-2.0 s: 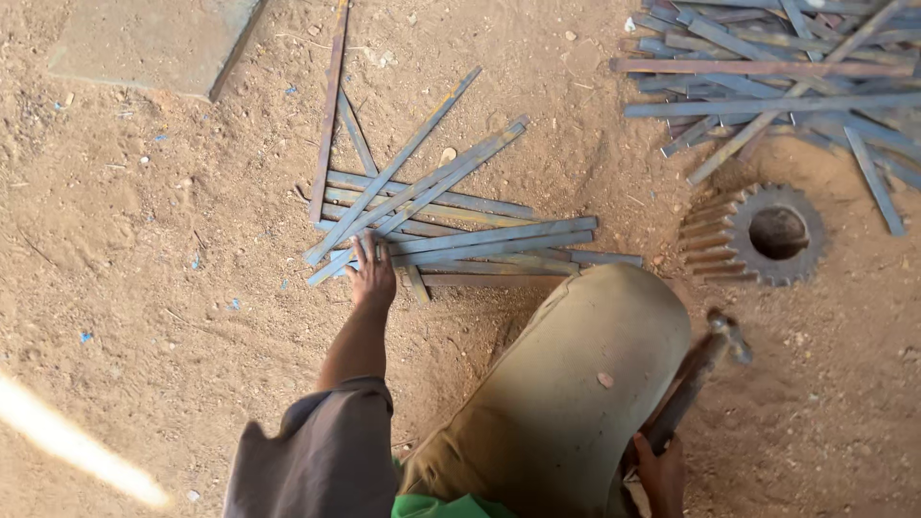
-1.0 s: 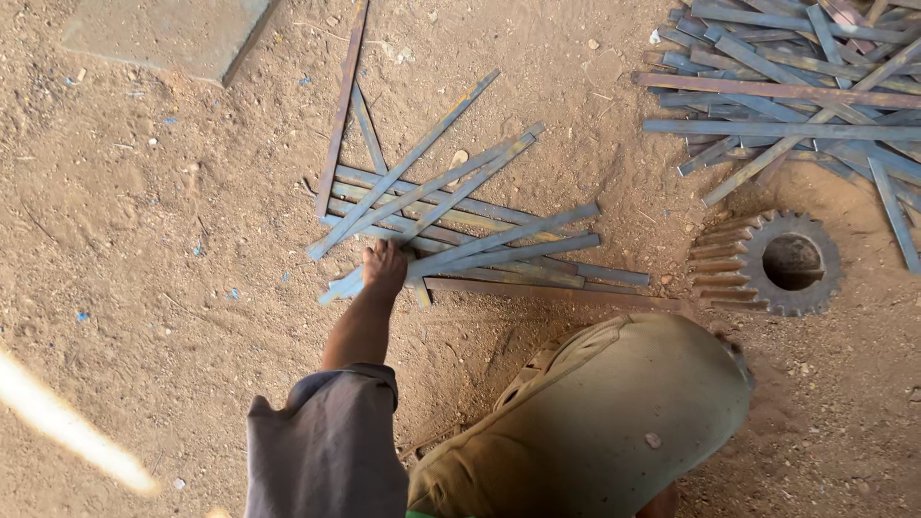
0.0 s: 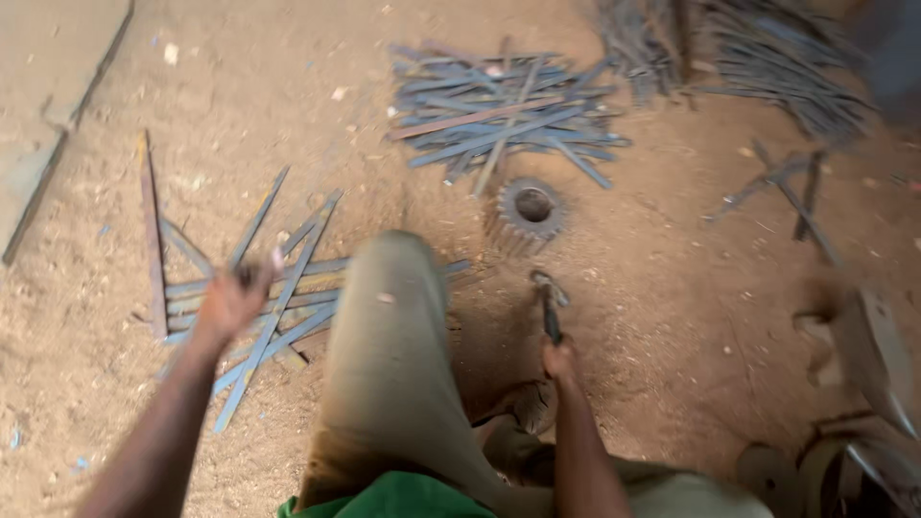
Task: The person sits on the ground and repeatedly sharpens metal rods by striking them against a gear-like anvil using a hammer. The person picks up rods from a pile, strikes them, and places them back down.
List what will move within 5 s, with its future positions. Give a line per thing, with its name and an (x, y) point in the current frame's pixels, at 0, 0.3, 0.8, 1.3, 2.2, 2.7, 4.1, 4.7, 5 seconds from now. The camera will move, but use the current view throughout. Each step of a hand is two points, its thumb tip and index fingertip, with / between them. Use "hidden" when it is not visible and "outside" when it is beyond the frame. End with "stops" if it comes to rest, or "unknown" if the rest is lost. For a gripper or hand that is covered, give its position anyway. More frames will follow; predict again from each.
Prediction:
flat blue-grey metal strip: (256, 270) (502, 75) (574, 245) (624, 209) (588, 234) (589, 245) (568, 195) (668, 241) (637, 269)
ball-peen hammer: (551, 314) (577, 324) (585, 337) (607, 335) (799, 249) (692, 205) (647, 323) stops
left hand: (275, 258)/(278, 281) (506, 84)/(519, 120) (533, 302)/(529, 314) (628, 220)/(646, 230) (534, 299)/(522, 295) (537, 303)/(530, 315) (488, 169)/(487, 157) (582, 292)/(558, 277) (554, 314)/(538, 323)
right hand: (547, 336)/(558, 335) (557, 341)/(570, 347) (554, 379)/(565, 382) (580, 369)/(582, 379) (674, 288)/(698, 291) (653, 287)/(677, 278) (617, 262)/(657, 227) (613, 251)/(609, 255) (592, 261)/(616, 279)

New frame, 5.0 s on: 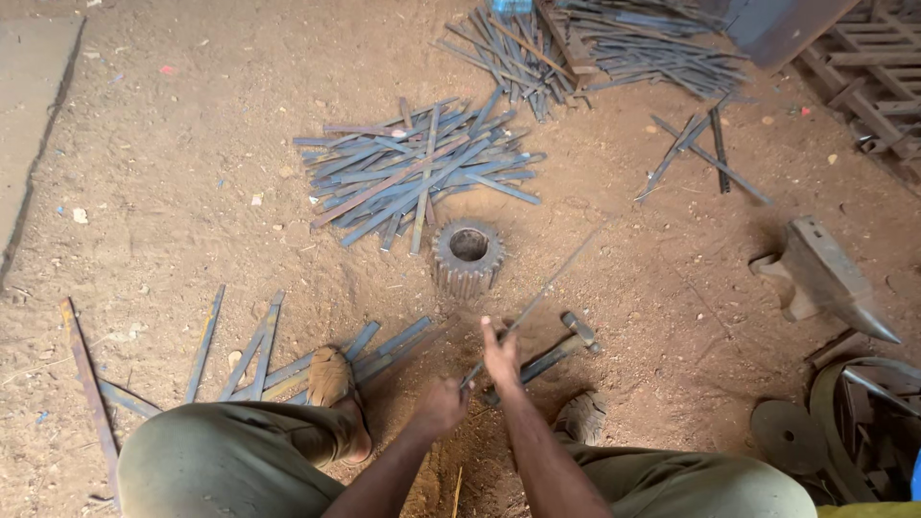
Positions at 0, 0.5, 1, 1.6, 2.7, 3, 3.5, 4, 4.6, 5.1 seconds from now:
flat blue-grey metal strip: (530, 307) (463, 306) (494, 255) (469, 272) (460, 290) (457, 301) (452, 303) (494, 266) (473, 279) (496, 308)
ball-peen hammer: (544, 361) (544, 361) (541, 372) (554, 366) (524, 211) (649, 116) (548, 280) (569, 362) (569, 363) (559, 383)
left hand: (471, 386)/(460, 400) (457, 361)/(463, 378) (499, 265)/(523, 275) (473, 314)/(479, 315) (435, 353)/(428, 377) (426, 380)/(420, 398) (421, 388)/(414, 409) (492, 278)/(525, 298) (474, 318)/(481, 322) (508, 438)/(496, 420)
right hand: (486, 320)/(514, 324) (506, 362)/(535, 365) (498, 397)/(533, 392) (542, 371)/(540, 377) (530, 291)/(539, 279) (559, 213)/(590, 193) (529, 348)/(555, 343) (542, 377)/(536, 399) (556, 370)/(551, 382) (500, 358)/(503, 369)

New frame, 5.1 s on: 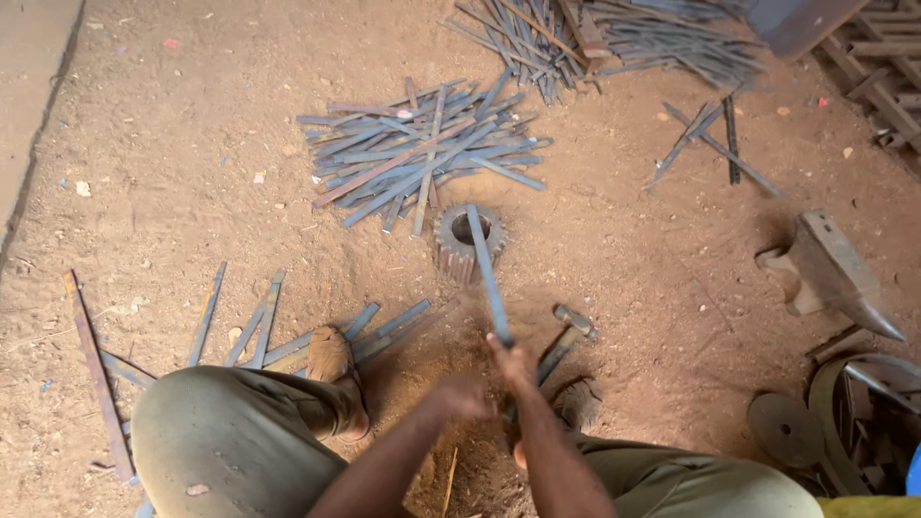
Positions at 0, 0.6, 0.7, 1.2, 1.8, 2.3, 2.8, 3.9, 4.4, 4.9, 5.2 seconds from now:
flat blue-grey metal strip: (491, 288) (506, 243) (470, 263) (481, 251) (462, 269) (463, 260) (456, 266) (472, 261) (486, 230) (465, 260) (465, 288)
ball-peen hammer: (551, 358) (551, 358) (551, 358) (555, 359) (560, 349) (636, 203) (530, 201) (572, 346) (562, 345) (558, 317) (607, 182)
left hand: (496, 414)/(486, 397) (448, 323)/(441, 321) (453, 317)/(448, 320) (483, 265)/(497, 267) (461, 308)/(467, 309) (414, 343)/(412, 332) (412, 337)/(409, 346) (462, 302)/(468, 304) (488, 246)/(497, 247) (434, 347)/(431, 344) (435, 381)/(434, 390)
right hand: (492, 337)/(495, 349) (570, 272)/(583, 259) (547, 305)/(555, 299) (511, 395)/(546, 399) (544, 356)/(542, 361) (580, 265)/(582, 260) (528, 280)/(538, 275) (546, 368)/(542, 385) (559, 347)/(549, 359) (533, 351)/(537, 353) (554, 261)/(576, 252)

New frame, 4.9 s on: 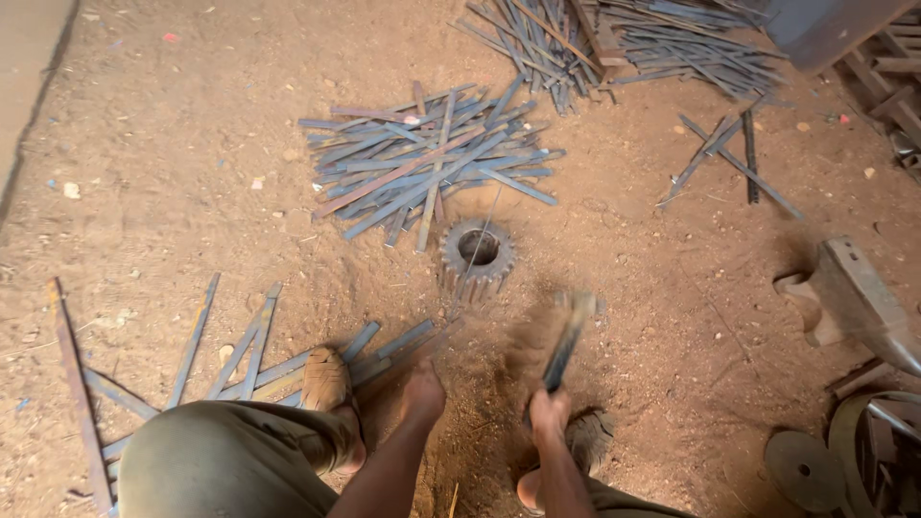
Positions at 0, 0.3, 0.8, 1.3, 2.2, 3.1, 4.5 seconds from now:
flat blue-grey metal strip: (465, 276) (463, 306) (458, 314) (478, 283) (483, 271) (495, 259) (495, 263)
ball-peen hammer: (564, 350) (641, 230) (530, 280) (573, 366) (570, 372) (652, 382) (559, 380)
left hand: (429, 369)/(426, 364) (429, 405)/(427, 413) (420, 410)/(419, 419) (462, 334)/(465, 334) (476, 312)/(483, 314) (460, 326)/(464, 348) (486, 293)/(508, 310)
right hand: (534, 379)/(538, 379) (564, 294)/(588, 285) (521, 337)/(536, 322) (546, 392)/(551, 398) (550, 397)/(549, 395) (556, 306)/(567, 302) (539, 422)/(560, 418)

